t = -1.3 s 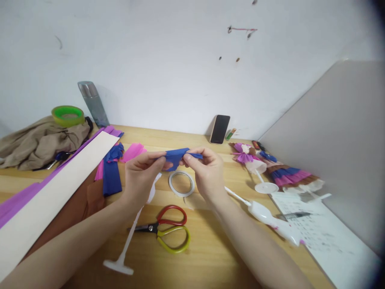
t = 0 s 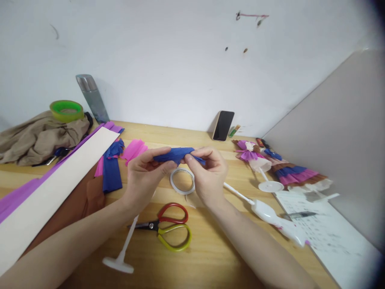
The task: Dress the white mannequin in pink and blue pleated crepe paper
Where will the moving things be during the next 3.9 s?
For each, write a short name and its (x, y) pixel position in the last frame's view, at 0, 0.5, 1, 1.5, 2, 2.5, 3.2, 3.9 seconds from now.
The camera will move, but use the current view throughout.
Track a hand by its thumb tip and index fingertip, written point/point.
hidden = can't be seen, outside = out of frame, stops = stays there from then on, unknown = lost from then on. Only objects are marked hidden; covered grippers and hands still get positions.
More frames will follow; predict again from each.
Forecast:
left hand: (177, 163)/(170, 150) (173, 161)/(168, 149) (170, 158)/(166, 151) (169, 156)/(164, 152) (167, 156)/(163, 154) (169, 157)/(164, 155) (168, 156)/(162, 153) (176, 162)/(168, 149)
right hand: (185, 156)/(193, 158) (185, 157)/(186, 152) (182, 157)/(184, 152) (182, 156)/(179, 154) (182, 157)/(182, 157) (183, 158)/(185, 157) stops

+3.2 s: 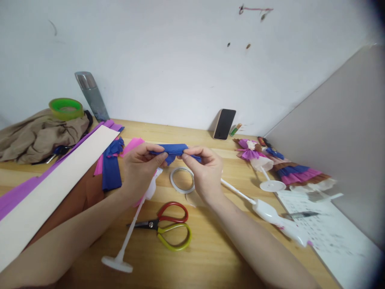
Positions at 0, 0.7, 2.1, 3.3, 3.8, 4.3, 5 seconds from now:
left hand: (167, 154)/(162, 151) (176, 161)/(168, 147) (176, 161)/(169, 152) (165, 153)/(171, 144) (162, 141)/(169, 145) (160, 136)/(164, 140) (178, 160)/(171, 144)

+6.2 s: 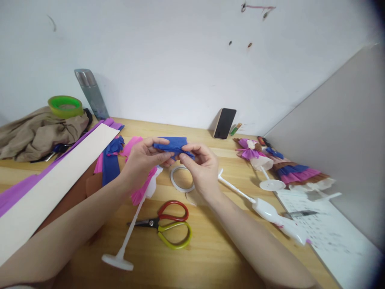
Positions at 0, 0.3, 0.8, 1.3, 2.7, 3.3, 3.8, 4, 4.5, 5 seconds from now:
blue crepe paper piece: (175, 145) (175, 148) (174, 149) (177, 151) (178, 153) (177, 153) stops
left hand: (175, 154)/(167, 144) (174, 154)/(167, 146) (172, 153)/(165, 144) (174, 155)/(167, 142) (177, 155)/(172, 151) (173, 153)/(169, 152) (172, 153)/(170, 152) (172, 153)/(170, 146) (171, 153)/(169, 148) (169, 152)/(168, 150)
right hand: (179, 155)/(185, 151) (179, 156)/(184, 147) (178, 155)/(184, 142) (181, 153)/(183, 152) (182, 151)/(185, 153) (182, 152)/(187, 158) (183, 152)/(190, 157) (182, 152)/(190, 157) (183, 152)/(187, 147) (184, 151)/(180, 150)

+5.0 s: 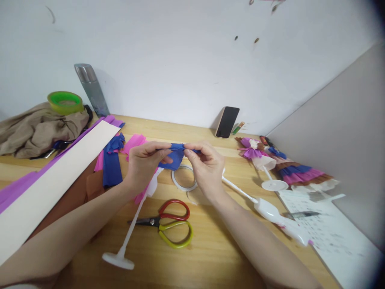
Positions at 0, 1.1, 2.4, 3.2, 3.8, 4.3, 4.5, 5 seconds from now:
blue crepe paper piece: (178, 149) (177, 153) (176, 175) (180, 169) stops
left hand: (171, 150)/(170, 148) (174, 151)/(171, 151) (172, 180)/(169, 177) (172, 173)/(171, 161) (171, 173)/(169, 166) (170, 175)/(171, 165) (170, 176)/(170, 169) (168, 174)/(169, 169)
right hand: (186, 150)/(183, 149) (179, 154)/(184, 152) (181, 179)/(184, 179) (186, 174)/(191, 173) (185, 177)/(191, 178) (185, 175)/(192, 174) (185, 175)/(190, 171) (185, 175)/(187, 170)

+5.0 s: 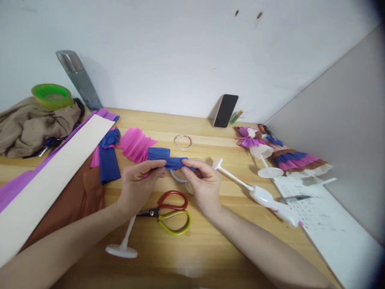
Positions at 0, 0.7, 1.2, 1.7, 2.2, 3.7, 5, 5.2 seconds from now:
left hand: (164, 168)/(165, 163) (163, 167)/(164, 163) (166, 167)/(164, 158) (168, 169)/(166, 160) (162, 166)/(163, 159) (171, 175)/(163, 151) (170, 173)/(168, 168) (170, 172)/(167, 169)
right hand: (182, 168)/(182, 163) (181, 167)/(182, 164) (181, 168)/(182, 163) (179, 169)/(181, 164) (182, 166)/(182, 162) (182, 166)/(185, 165) (175, 173)/(178, 166) (175, 172)/(180, 169)

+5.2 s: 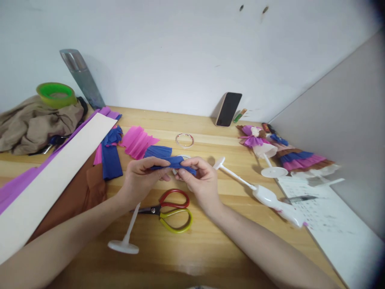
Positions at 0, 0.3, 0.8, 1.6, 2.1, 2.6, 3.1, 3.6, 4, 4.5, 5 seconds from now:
left hand: (172, 170)/(169, 166) (173, 174)/(171, 169) (165, 169)/(165, 165) (167, 167)/(163, 165) (166, 166)/(164, 154) (173, 179)/(170, 160) (175, 174)/(165, 168) (172, 172)/(165, 172) (172, 174)/(166, 175) (175, 176)/(169, 159) (172, 173)/(168, 166)
right hand: (177, 170)/(182, 167) (177, 171)/(181, 169) (181, 168)/(185, 168) (180, 169)/(187, 173) (181, 168)/(188, 170) (181, 166)/(188, 168) (179, 169)/(185, 173) (176, 172)/(178, 167) (176, 171)/(180, 173) stops

